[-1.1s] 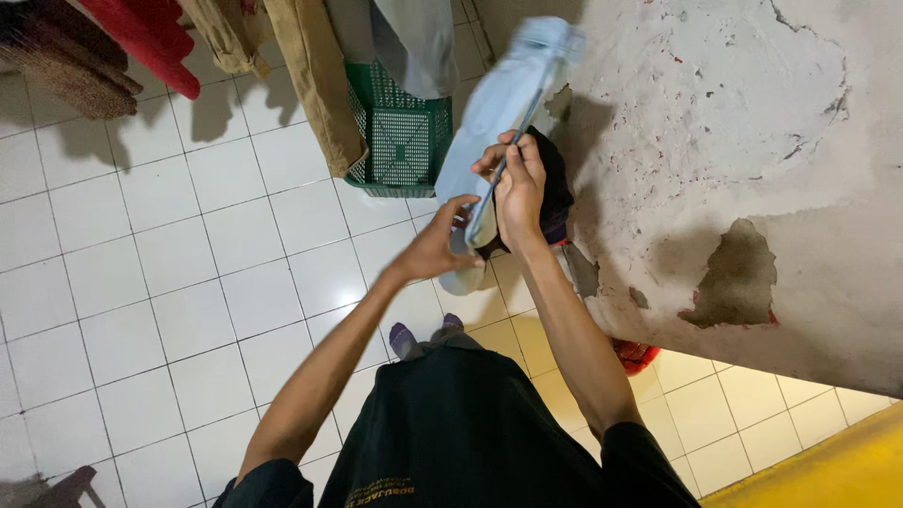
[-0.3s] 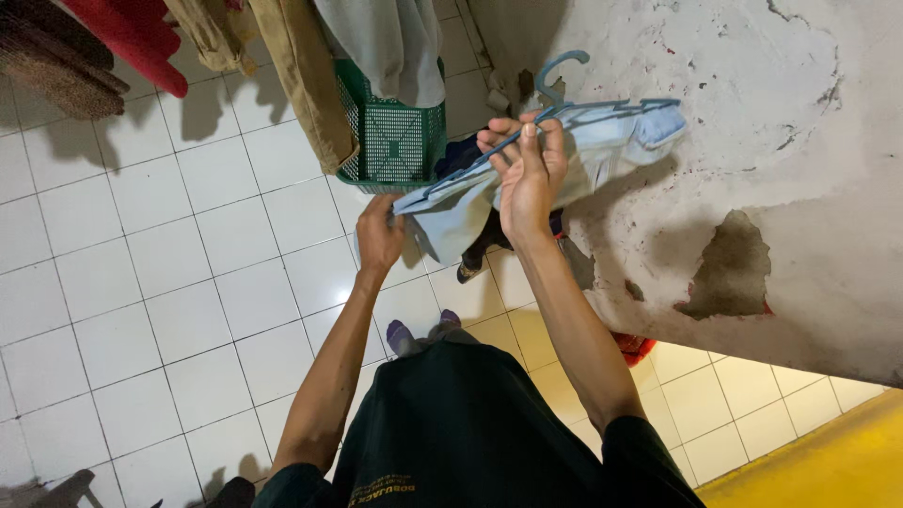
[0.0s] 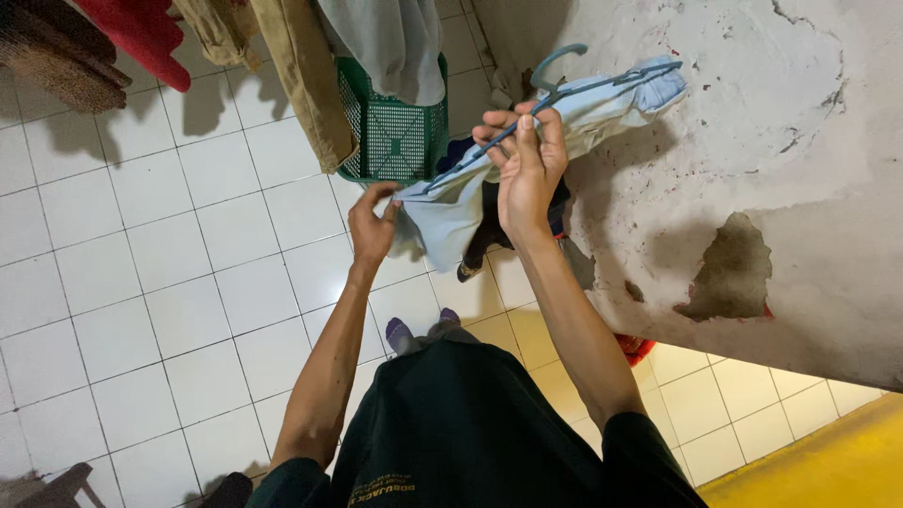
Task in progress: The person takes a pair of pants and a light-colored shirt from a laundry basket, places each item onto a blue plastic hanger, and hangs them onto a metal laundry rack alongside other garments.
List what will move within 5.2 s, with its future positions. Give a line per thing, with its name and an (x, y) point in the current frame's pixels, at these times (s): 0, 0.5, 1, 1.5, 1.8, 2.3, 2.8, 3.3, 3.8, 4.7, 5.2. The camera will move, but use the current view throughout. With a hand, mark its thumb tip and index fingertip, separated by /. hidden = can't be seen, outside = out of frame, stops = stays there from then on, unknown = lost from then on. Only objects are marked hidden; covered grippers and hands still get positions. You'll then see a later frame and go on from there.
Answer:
blue plastic hanger: (543, 113) (550, 102) (556, 101) (545, 109) (544, 92) (518, 98) (467, 134) (430, 166) (345, 165) outside outside
light blue pants: (564, 141) (569, 145) (512, 176) (484, 191) (483, 186) (487, 157) (442, 176) (429, 253) (365, 235) (147, 173) outside
left hand: (400, 204)/(400, 184) (430, 220)/(411, 209) (445, 259)/(440, 236) (413, 265)/(402, 251) (404, 272)/(397, 256) (444, 251)/(447, 215) (405, 153)/(403, 99) (414, 182)/(406, 176) (327, 166)/(319, 162) (116, 66)/(119, 48) outside
right hand: (528, 118)/(521, 112) (527, 108)/(522, 100) (538, 106)/(529, 91) (530, 111)/(520, 96) (525, 100)/(518, 84) (509, 100)/(495, 89) (471, 152)/(474, 161) (442, 166)/(450, 163) (420, 186)/(418, 178) (175, 106)/(156, 78) outside

